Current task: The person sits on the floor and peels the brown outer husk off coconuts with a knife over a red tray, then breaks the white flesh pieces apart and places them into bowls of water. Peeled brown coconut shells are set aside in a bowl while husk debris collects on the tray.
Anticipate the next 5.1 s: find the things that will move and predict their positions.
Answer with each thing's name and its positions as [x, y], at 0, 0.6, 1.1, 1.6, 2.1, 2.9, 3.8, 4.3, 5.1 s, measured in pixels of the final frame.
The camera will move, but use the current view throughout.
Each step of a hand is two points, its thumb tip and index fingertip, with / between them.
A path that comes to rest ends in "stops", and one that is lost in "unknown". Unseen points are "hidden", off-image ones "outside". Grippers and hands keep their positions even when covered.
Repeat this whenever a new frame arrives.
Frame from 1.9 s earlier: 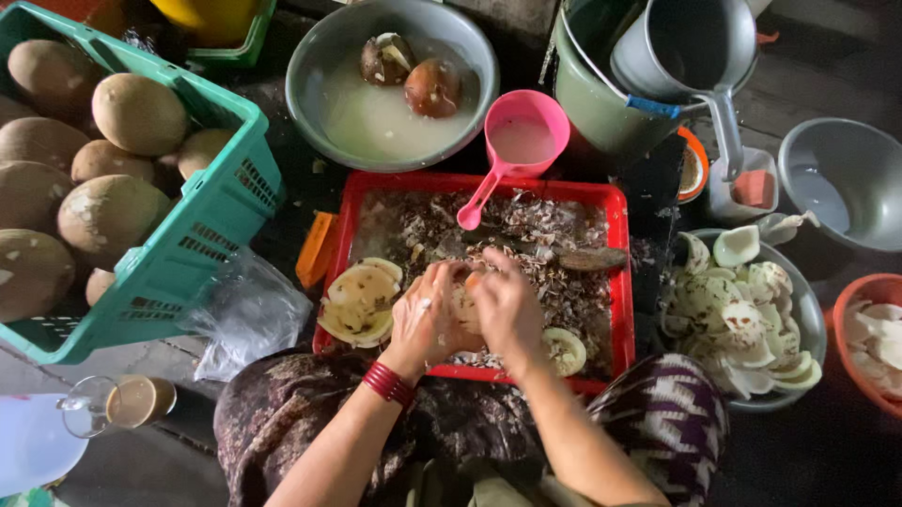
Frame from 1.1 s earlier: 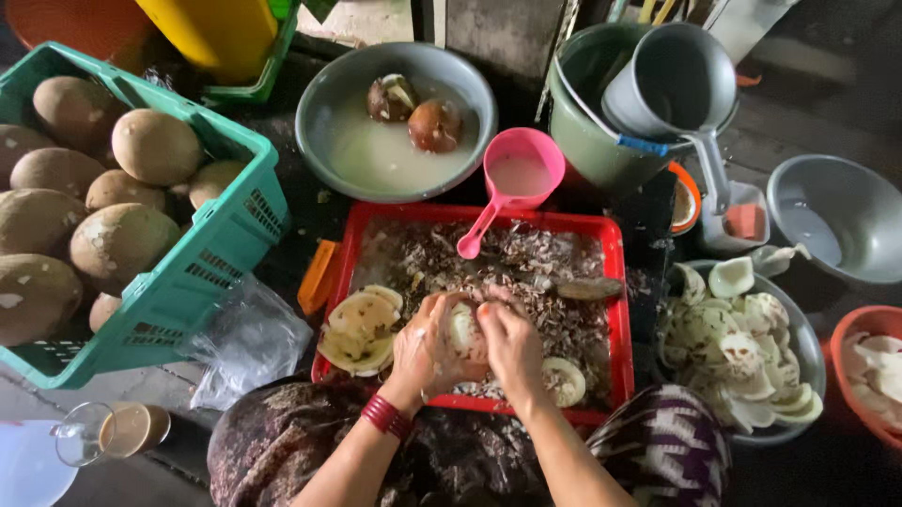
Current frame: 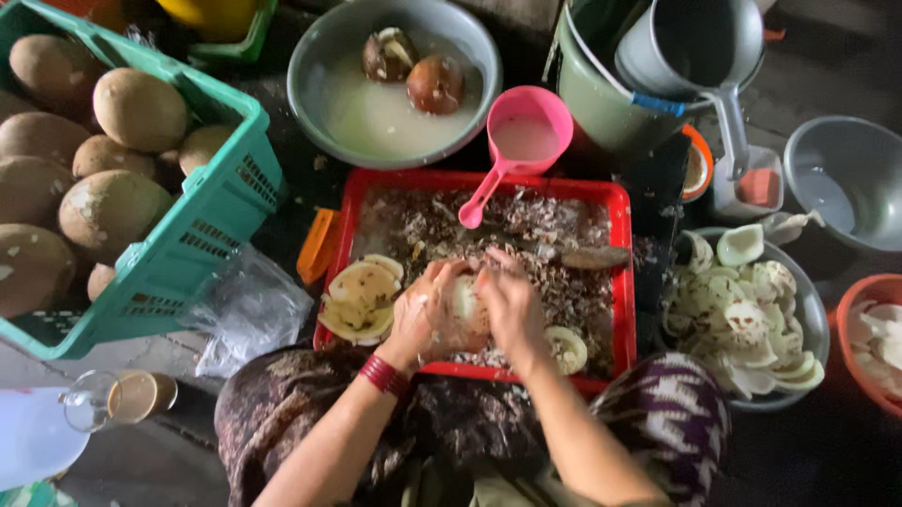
black peeling knife: hidden hidden hidden [495, 273] [473, 270] [454, 287] [490, 254] [488, 265] [486, 252]
left hand: [480, 340]/[469, 269] [481, 330]/[466, 260] [476, 343]/[472, 262] [485, 339]/[469, 271] [491, 304]/[470, 249] [485, 304]/[460, 249] [482, 337]/[468, 261] [473, 332]/[487, 263] [486, 334]/[468, 257]
right hand: [488, 290]/[482, 283] [486, 265]/[478, 287] [502, 266]/[487, 264] [492, 270]/[477, 282] [491, 273]/[490, 264] [485, 290]/[484, 270] [491, 275]/[477, 284] [510, 264]/[489, 269] [489, 269]/[477, 270]

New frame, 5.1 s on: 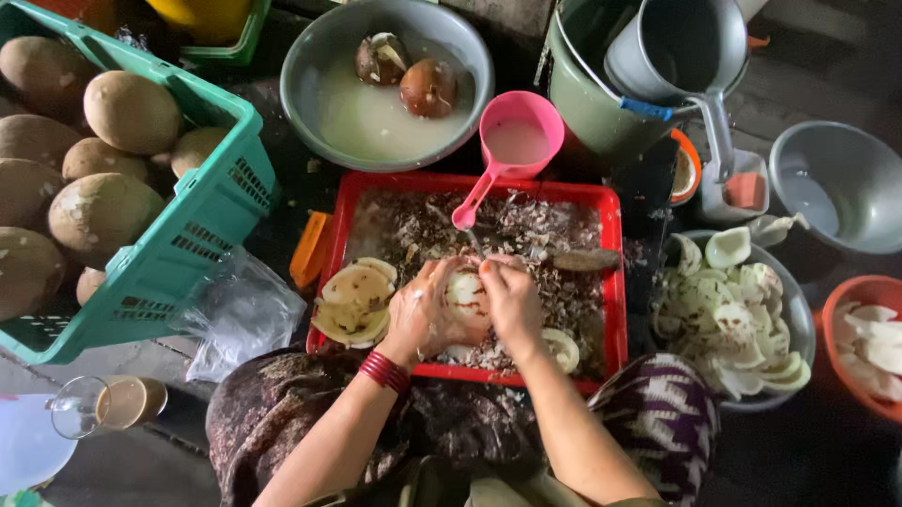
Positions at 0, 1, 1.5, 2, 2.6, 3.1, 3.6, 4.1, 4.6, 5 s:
peeled white coconut: [464, 299] [466, 304] [464, 299] [459, 306] [462, 304] [410, 266] [415, 270] [414, 263] [418, 258] [411, 253]
black peeling knife: [479, 253] [486, 254] [491, 271] [493, 271] [500, 294] [520, 330] stops
wooden-handled machete: [550, 256] [550, 256] [550, 256] [550, 256] [550, 256] [554, 258] [476, 293] [511, 323] [430, 287] [462, 273]
left hand: [480, 335]/[461, 258] [481, 340]/[462, 267] [472, 343]/[467, 270] [465, 350]/[438, 268] [466, 332]/[488, 280] [346, 261]/[415, 241] [360, 258]/[409, 242] [363, 252]/[403, 236] [372, 256]/[394, 243] [354, 258]/[406, 233]
right hand: [482, 270]/[470, 271] [484, 267]/[470, 267] [496, 269]/[481, 271] [505, 275]/[488, 270] [497, 278]/[499, 276] [567, 270]/[564, 238] [513, 329]/[520, 326] [482, 347]/[489, 325] [459, 319]/[478, 312] [495, 308]/[483, 312]

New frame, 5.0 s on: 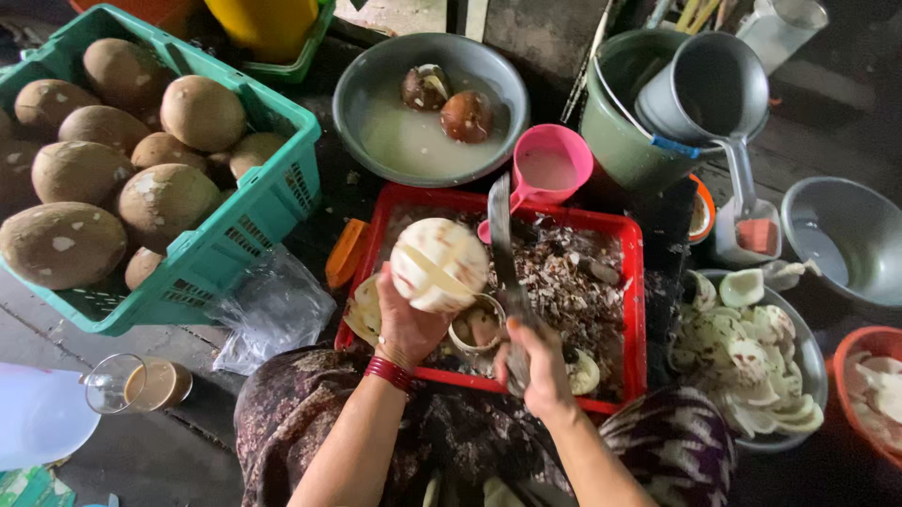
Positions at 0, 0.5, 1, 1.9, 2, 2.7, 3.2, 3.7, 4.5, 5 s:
peeled white coconut: [438, 265] [458, 296] [486, 299] [483, 339] [481, 344] [481, 374] [538, 332] [491, 353] [485, 194] [466, 174]
wooden-handled machete: [506, 275] [485, 253] [549, 269] stops
white coconut flesh piece: hidden hidden hidden hidden hidden hidden [437, 346] [471, 303] [394, 221] [424, 163]
left hand: [384, 264]/[434, 246] [430, 277]/[459, 268] [453, 280]/[482, 275] [476, 371]/[474, 299] [468, 375]/[471, 302] [443, 398]/[467, 328] [411, 361]/[435, 291] [440, 304]/[465, 291] [389, 229]/[379, 188] [425, 163]/[425, 140]
right hand: [517, 323]/[504, 327] [500, 318]/[505, 275] [490, 350]/[515, 273] [489, 378]/[485, 318] [500, 388]/[485, 323] [523, 409]/[494, 345] [558, 354]/[554, 294] [502, 370]/[497, 344] [503, 188]/[504, 161] [457, 181]/[453, 165]

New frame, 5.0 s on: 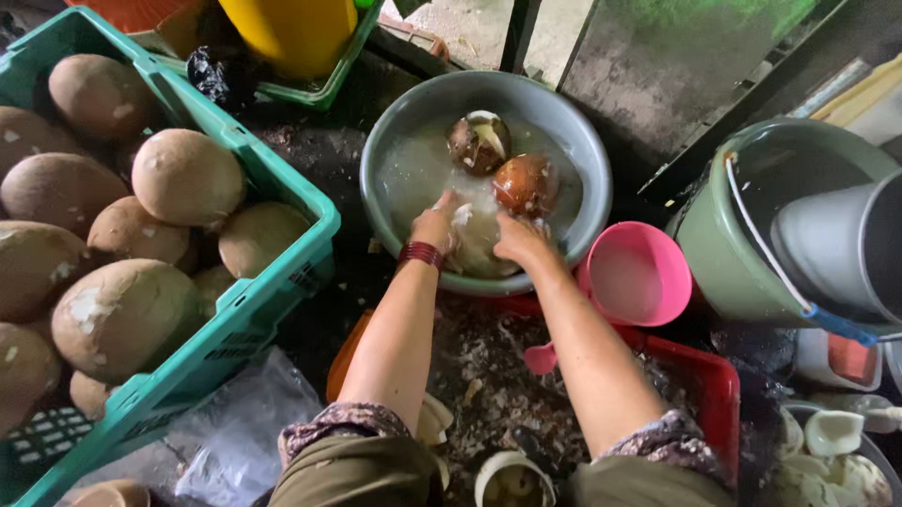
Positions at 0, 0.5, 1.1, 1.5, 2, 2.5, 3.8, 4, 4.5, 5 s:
peeled white coconut: [510, 246] [491, 213] [505, 192] [539, 238] [633, 460] outside outside stops
white coconut flesh piece: [459, 215] [449, 200] [436, 181] [444, 245] [580, 410] hidden hidden hidden hidden hidden
left hand: [461, 216]/[464, 188] [440, 202]/[438, 177] [436, 187]/[421, 164] [445, 238]/[418, 215] [587, 420]/[571, 388] [530, 427]/[526, 386] [437, 376]/[431, 356] [429, 364]/[424, 346] [447, 375]/[442, 353] [425, 372]/[421, 347]
right hand: [497, 246]/[494, 222] [501, 214]/[502, 200] [524, 203]/[533, 183] [547, 237]/[561, 217] [625, 453]/[599, 420] outside [741, 402]/[744, 400] [763, 403]/[765, 392] [745, 443]/[737, 433] [569, 467]/[557, 421]

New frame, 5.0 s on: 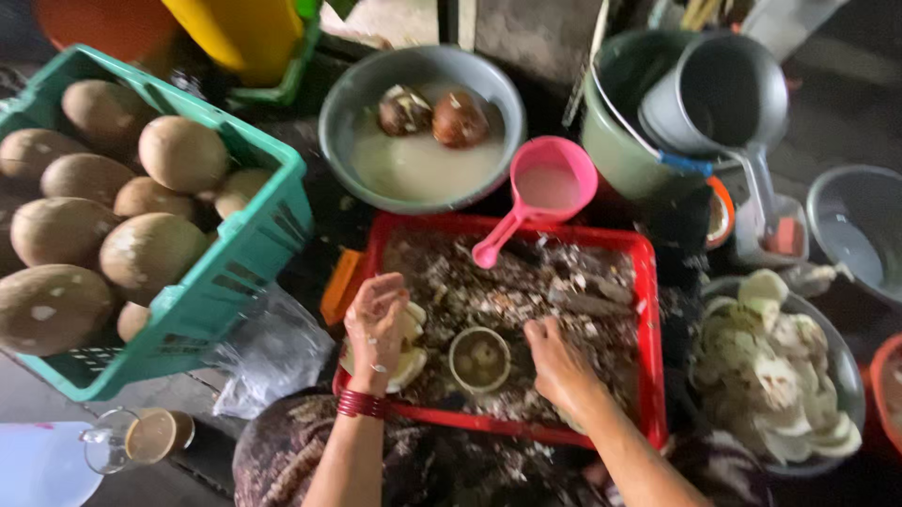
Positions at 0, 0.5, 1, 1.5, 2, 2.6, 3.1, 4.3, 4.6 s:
brown-skinned coconut: [459, 120] [459, 120] [454, 136] [423, 130] [422, 130] [402, 52] [393, 155] [486, 345] [486, 345]
black peeling knife: [543, 359] [518, 309] [553, 314] [527, 329] [542, 351] [545, 345] [557, 350] [567, 367] [567, 367]
left hand: [404, 295]/[398, 276] [459, 172]/[443, 130] [456, 152]/[456, 113] [401, 125]/[409, 129] [447, 131]/[392, 95] [432, 89]/[385, 5] [412, 131]/[353, 113] [485, 347]/[458, 295] [480, 350]/[457, 297]
right hand: [546, 366]/[530, 329] [524, 343]/[530, 319] [538, 357]/[551, 331] [537, 365]/[538, 336] [548, 372]/[555, 344] [551, 362]/[555, 336] [551, 357]/[557, 335] [564, 272]/[570, 251] [575, 274]/[580, 263]

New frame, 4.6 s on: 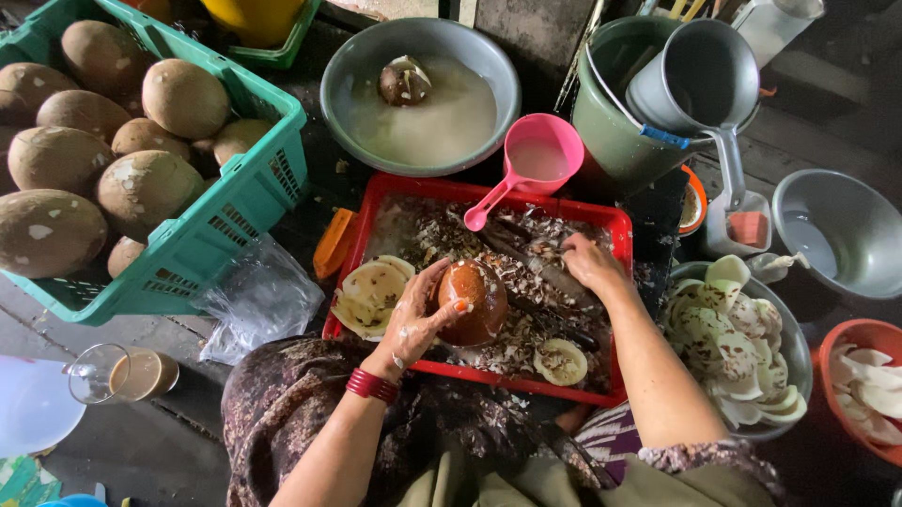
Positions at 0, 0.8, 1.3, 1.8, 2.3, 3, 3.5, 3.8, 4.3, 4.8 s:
long dark knife: [552, 246] [515, 249] [478, 232] [527, 248] [512, 261] [464, 316] [465, 323] [468, 315] [527, 284] [465, 301]
left hand: [465, 308]/[445, 260] [515, 247]/[513, 238] [424, 211]/[428, 204] [500, 308]/[485, 237] [450, 306]/[422, 250] [483, 339]/[455, 258] [477, 342]/[450, 260] [478, 341]/[448, 259] [488, 349]/[454, 264] [488, 328]/[453, 261]
right hand: [558, 251]/[563, 243] [521, 276]/[516, 262] [610, 255]/[607, 263] [540, 269]/[544, 267] [526, 283]/[518, 279] [478, 335]/[507, 268] [475, 342]/[500, 281] [476, 335]/[500, 278] [513, 275]/[517, 260] [474, 312]/[505, 271]

